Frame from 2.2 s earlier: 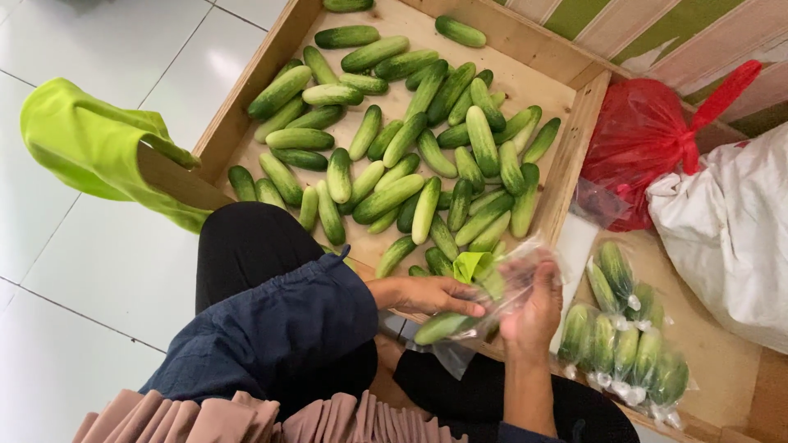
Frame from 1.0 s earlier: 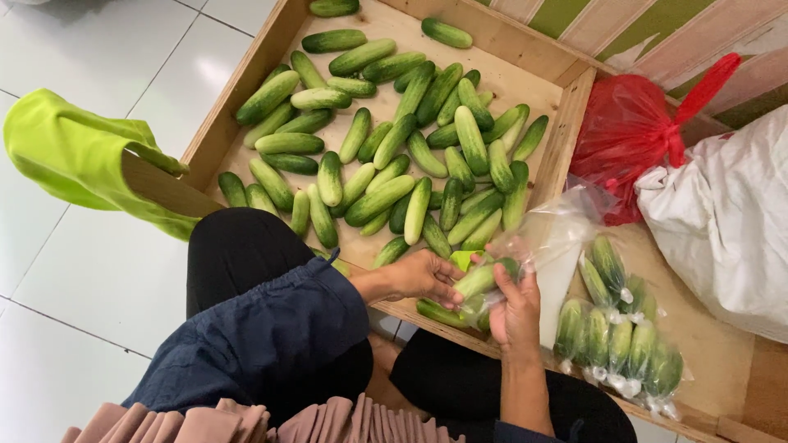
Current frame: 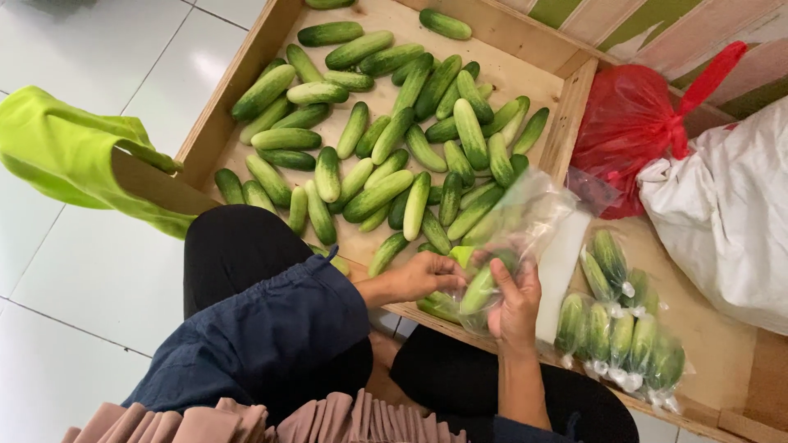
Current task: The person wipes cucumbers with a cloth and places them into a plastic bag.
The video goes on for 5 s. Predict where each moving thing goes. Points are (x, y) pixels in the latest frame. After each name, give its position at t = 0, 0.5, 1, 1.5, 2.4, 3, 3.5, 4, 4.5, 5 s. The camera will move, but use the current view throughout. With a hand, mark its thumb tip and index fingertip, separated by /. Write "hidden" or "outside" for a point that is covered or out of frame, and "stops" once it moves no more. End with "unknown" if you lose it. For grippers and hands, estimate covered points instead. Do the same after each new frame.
green cucumber: (484, 284) (467, 290) (458, 306) (455, 306) (458, 290) (448, 285) (446, 289) (452, 291) (439, 295) (417, 296)
clear plastic bag: (507, 247) (487, 269) (486, 288) (486, 284) (472, 252) (455, 246) (448, 250) (461, 241) (447, 250) (441, 261)
left hand: (471, 285)/(473, 286) (472, 312)/(483, 267) (476, 316)/(477, 301) (468, 304)/(460, 294) (486, 280)/(463, 250) (457, 235)/(464, 235) (451, 205)/(459, 209) (482, 265)/(485, 247) (474, 253)/(471, 271) (470, 264)/(459, 278)
right hand: (495, 261)/(512, 244) (492, 261)/(495, 252) (516, 265)/(514, 264) (508, 259)/(510, 260) (510, 257)/(511, 246) (446, 284)/(459, 258) (421, 295)/(450, 294) (453, 287)/(455, 265) (439, 300)/(435, 277) (487, 279)/(473, 255)

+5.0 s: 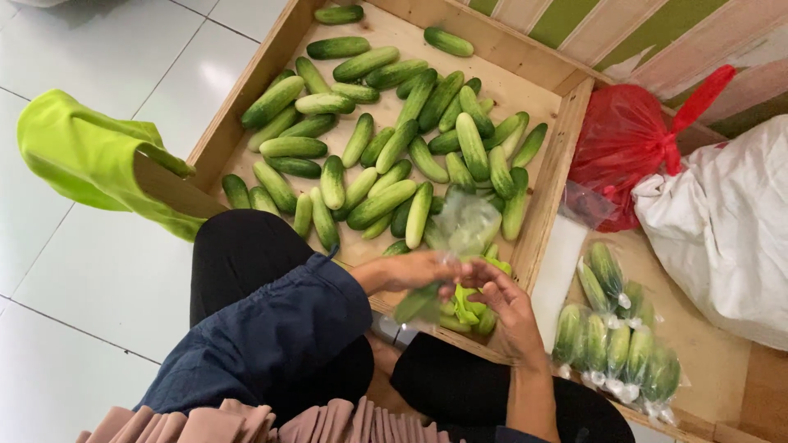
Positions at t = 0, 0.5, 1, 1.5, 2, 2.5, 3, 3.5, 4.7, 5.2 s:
green cucumber: (417, 302) (409, 325) (405, 322) (419, 319) (414, 318) (405, 320) (409, 311) (411, 313) (429, 323) (436, 267)
clear plastic bag: (441, 267) (436, 310) (435, 306) (442, 306) (442, 306) (439, 308) (445, 292) (448, 291) (456, 301) (450, 223)
left hand: (470, 271)/(458, 285) (474, 308)/(457, 316) (469, 309)/(452, 314) (476, 280)/(466, 306) (475, 289)/(461, 308) (469, 301)/(451, 313) (469, 285)/(455, 297) (469, 287)/(455, 300) (472, 297)/(470, 310) (454, 216)/(461, 225)
right hand: (487, 285)/(472, 262) (514, 268)/(514, 269) (477, 272)/(484, 272) (536, 266)/(538, 267) (525, 270)/(529, 275) (510, 273)/(512, 268) (506, 276)/(509, 277) (564, 265)/(551, 260) (546, 253)/(546, 239) (450, 275)/(441, 274)

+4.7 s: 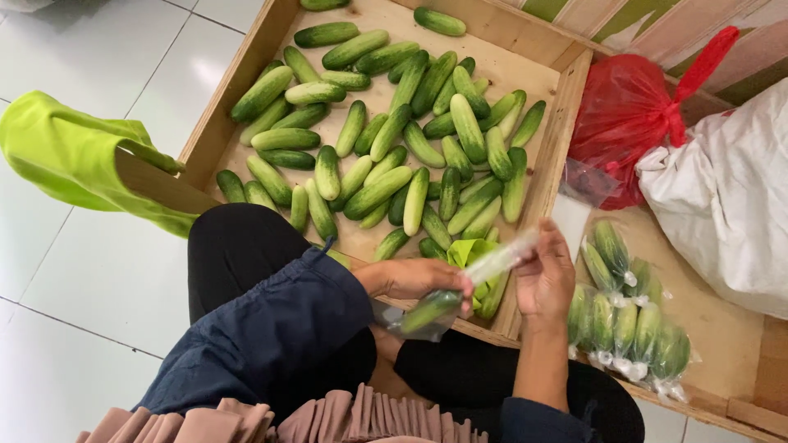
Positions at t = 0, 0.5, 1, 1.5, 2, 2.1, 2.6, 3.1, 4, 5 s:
green cucumber: (428, 313) (433, 256) (435, 268) (437, 277) (437, 275) (433, 276) (421, 296) (423, 306) (407, 308) (400, 295)
clear plastic bag: (456, 289) (445, 211) (448, 234) (434, 239) (443, 232) (442, 232) (450, 259) (455, 288) (443, 291) (417, 294)
left hand: (470, 284)/(469, 298) (449, 203)/(457, 213) (460, 224)/(465, 238) (435, 187)/(441, 199) (459, 222)/(466, 240) (459, 220)/(460, 241) (464, 254)/(463, 269) (475, 262)/(471, 291) (468, 296)/(459, 307) (449, 293)/(443, 300)
right hand: (545, 236)/(545, 222) (448, 264)/(439, 263) (418, 280)/(425, 272) (419, 277)/(441, 294) (434, 272)/(436, 286) (423, 279)/(432, 297) (477, 265)/(471, 246) (506, 249)/(509, 259) (503, 251)/(505, 262) (456, 294)/(437, 258)

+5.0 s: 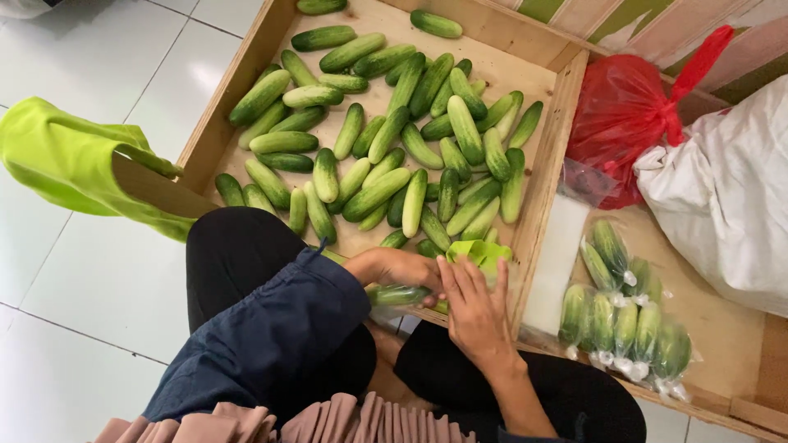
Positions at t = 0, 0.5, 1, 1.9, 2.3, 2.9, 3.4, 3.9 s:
green cucumber: (399, 295) (399, 294) (399, 298) (415, 289) (436, 284) stops
clear plastic bag: (416, 294) (427, 288) (416, 295) (428, 289) (442, 272) stops
left hand: (448, 293)/(442, 300) (456, 286)/(444, 296) (446, 293)/(432, 300) (460, 294)/(477, 271) (461, 252)/(478, 234) (453, 258)/(455, 249) (457, 277)/(454, 263) (454, 260)/(450, 257)
right hand: (455, 293)/(435, 257) (501, 275)/(496, 270) (455, 300)/(445, 268) (472, 269)/(465, 281) (469, 251)/(462, 254) (447, 271)/(451, 259) (461, 270)/(456, 260) (459, 265)/(463, 255)

